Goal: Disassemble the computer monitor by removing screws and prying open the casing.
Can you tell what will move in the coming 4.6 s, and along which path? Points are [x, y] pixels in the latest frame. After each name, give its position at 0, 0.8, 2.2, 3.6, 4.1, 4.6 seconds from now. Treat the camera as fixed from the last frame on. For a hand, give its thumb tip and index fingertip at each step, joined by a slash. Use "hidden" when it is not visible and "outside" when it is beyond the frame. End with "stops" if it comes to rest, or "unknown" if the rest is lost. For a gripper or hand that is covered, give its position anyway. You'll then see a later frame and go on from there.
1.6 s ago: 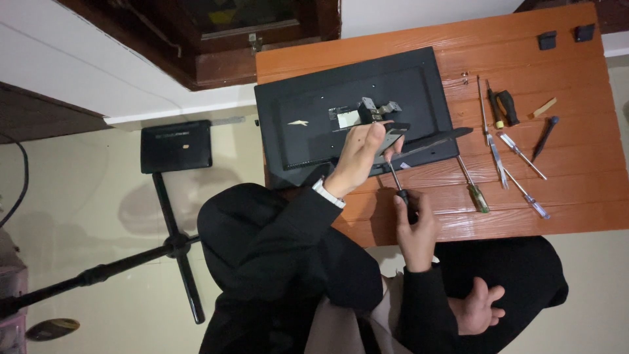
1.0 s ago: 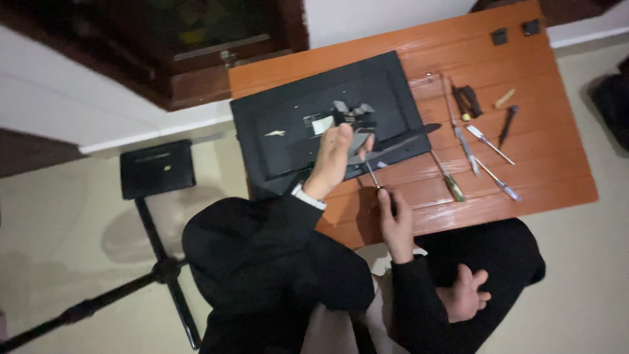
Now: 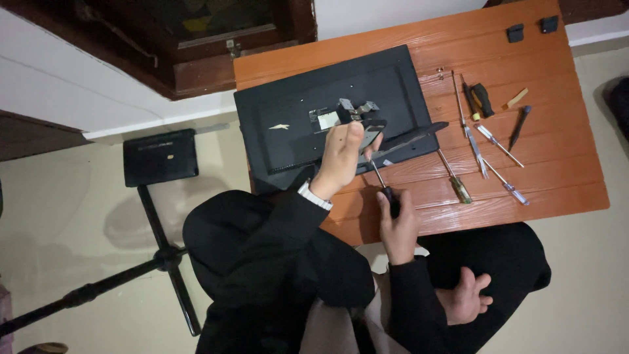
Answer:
black-handled screwdriver: [385, 188] [385, 187] [382, 185] hidden hidden outside
V-shaped monitor stand with metal hinge: [378, 145] [376, 148] [372, 143] [351, 143] [372, 150] [370, 153]
left hand: [358, 121]/[379, 154] [368, 117]/[375, 160] [333, 111]/[369, 145] [302, 119]/[347, 140] [306, 126]/[346, 155] [302, 120]/[348, 157]
right hand: [380, 195]/[388, 196] [386, 197]/[388, 202] [378, 189]/[382, 192] [405, 212]/[402, 216] [586, 276]/[569, 273] [623, 262]/[603, 254]

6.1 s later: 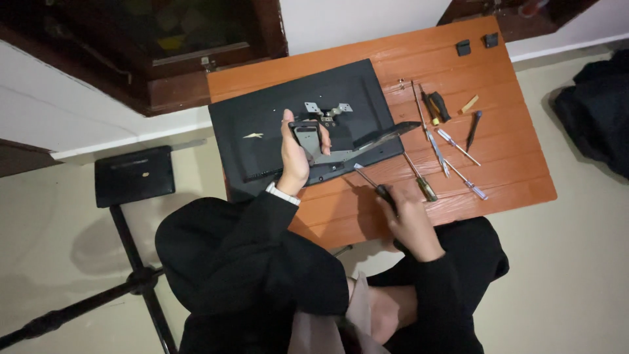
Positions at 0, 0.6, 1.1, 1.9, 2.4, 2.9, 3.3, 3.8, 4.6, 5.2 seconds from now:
black-handled screwdriver: [379, 189] [368, 185] [367, 186] [363, 188] [361, 188] [361, 188] [363, 189] [361, 188] [367, 186] [362, 184]
left hand: [285, 113]/[329, 145] [290, 114]/[332, 145] [288, 114]/[331, 144] [286, 119]/[329, 148] [291, 120]/[330, 151] [285, 122]/[327, 150] [293, 123]/[328, 154] [298, 122]/[326, 152] [287, 120]/[327, 148] [295, 122]/[327, 151]
right hand: [376, 200]/[380, 194] [367, 196]/[367, 184] [370, 195]/[365, 200] [366, 189]/[362, 208] [369, 186]/[361, 201] [355, 196]/[362, 198] [357, 197]/[364, 196] [366, 184]/[357, 198] [360, 193]/[373, 188] [365, 187]/[360, 191]

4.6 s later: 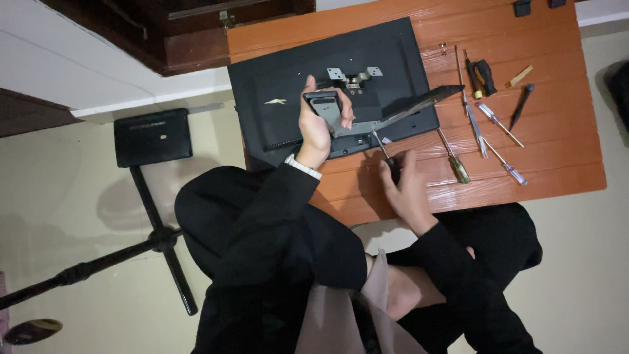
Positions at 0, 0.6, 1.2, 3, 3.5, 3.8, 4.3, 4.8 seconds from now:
black-handled screwdriver: [388, 159] [383, 157] [396, 166] [410, 172] [410, 172] [410, 172] [405, 163] [404, 162]
V-shaped monitor stand with metal hinge: [365, 116] [365, 118] [363, 117] [368, 120] [366, 122] [365, 124] [362, 120] [351, 121]
left hand: [308, 81]/[349, 115] [317, 84]/[349, 119] [309, 78]/[346, 115] [307, 80]/[351, 118] [306, 83]/[348, 123] [304, 84]/[346, 123] [296, 86]/[341, 118] [273, 111]/[317, 118]
right hand: [380, 166]/[395, 162] [387, 160]/[381, 165] [401, 162]/[401, 178] unknown

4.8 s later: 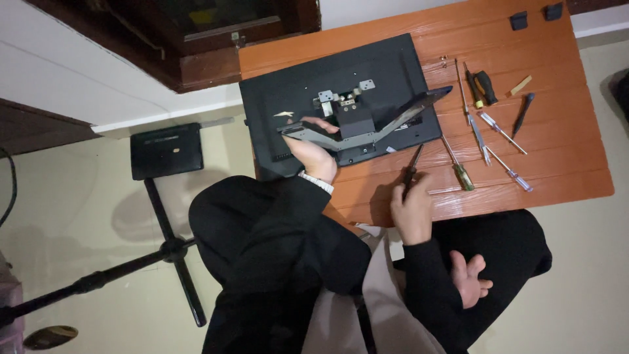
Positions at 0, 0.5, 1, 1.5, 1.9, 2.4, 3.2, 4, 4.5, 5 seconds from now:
black-handled screwdriver: [411, 170] [420, 172] [417, 173] [395, 176] [389, 176] [389, 176] [389, 176] [388, 175] [387, 174] [382, 175]
left hand: [284, 122]/[325, 127] [271, 125]/[294, 110] [390, 149]/[400, 132] [371, 130]/[386, 111] [369, 133]/[377, 112] [369, 135]/[377, 113] [369, 134]/[378, 114] [367, 138]/[378, 122] [366, 135]/[380, 122] [365, 133]/[379, 120]
right hand: [403, 185]/[416, 178] [421, 189]/[426, 177] [414, 190]/[421, 177] [392, 182]/[400, 170] [389, 183]/[394, 169] [388, 182]/[394, 168] [388, 183]/[394, 169] [382, 182]/[392, 176] [384, 179]/[385, 171] [391, 176]/[371, 176]

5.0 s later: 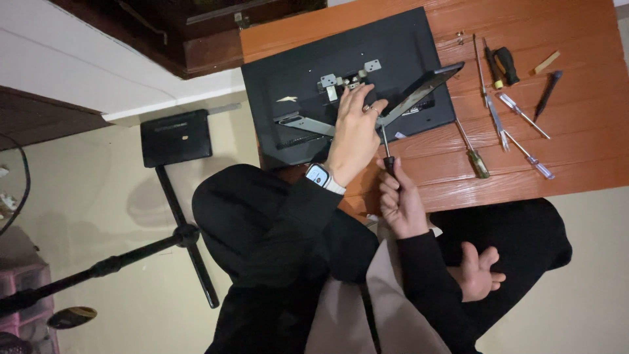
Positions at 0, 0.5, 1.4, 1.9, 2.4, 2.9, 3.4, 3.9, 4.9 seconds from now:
black-handled screwdriver: [389, 159] [390, 161] [390, 157] [437, 174] [451, 180] [465, 186] [505, 172] [488, 187] [442, 200]
V-shaped monitor stand with metal hinge: [359, 117] [358, 118] [359, 115] [372, 122] [360, 131] [365, 127] [361, 118] [370, 162] [358, 172]
left hand: [371, 115]/[386, 101] [369, 122]/[386, 102] [371, 116]/[385, 98] [382, 129]/[402, 98] [369, 136]/[389, 108] [381, 127]/[399, 105] [375, 115]/[386, 100] [414, 143]/[413, 127] [411, 161]/[424, 141]
right hand: [398, 160]/[378, 161] [386, 168]/[394, 166] [400, 156]/[381, 159] [439, 173]/[437, 168] [520, 193]/[521, 182] [461, 200]/[469, 186] [498, 184]/[524, 168] [489, 195]/[499, 192] [442, 209]/[454, 205]

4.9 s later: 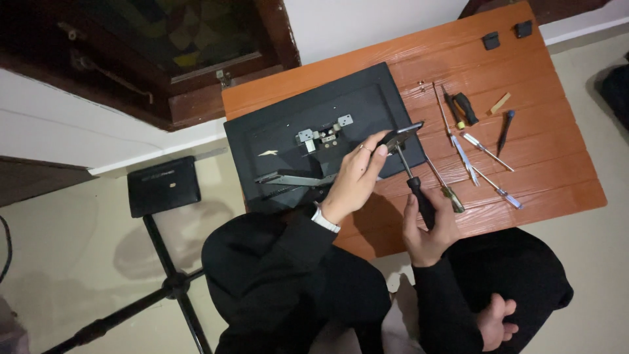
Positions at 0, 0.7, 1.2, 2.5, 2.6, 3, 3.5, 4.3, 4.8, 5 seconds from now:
left hand: [381, 149]/[391, 133] [381, 148]/[388, 132] [396, 159]/[389, 131] [393, 159]/[386, 131] stops
right hand: [414, 192]/[424, 186] [414, 191]/[425, 185] [413, 188]/[421, 183] [423, 185]/[417, 191] [421, 185]/[415, 191] [408, 193]/[432, 186] [413, 189]/[427, 186] [400, 205]/[427, 195] [419, 198]/[432, 192] [414, 199]/[429, 194]

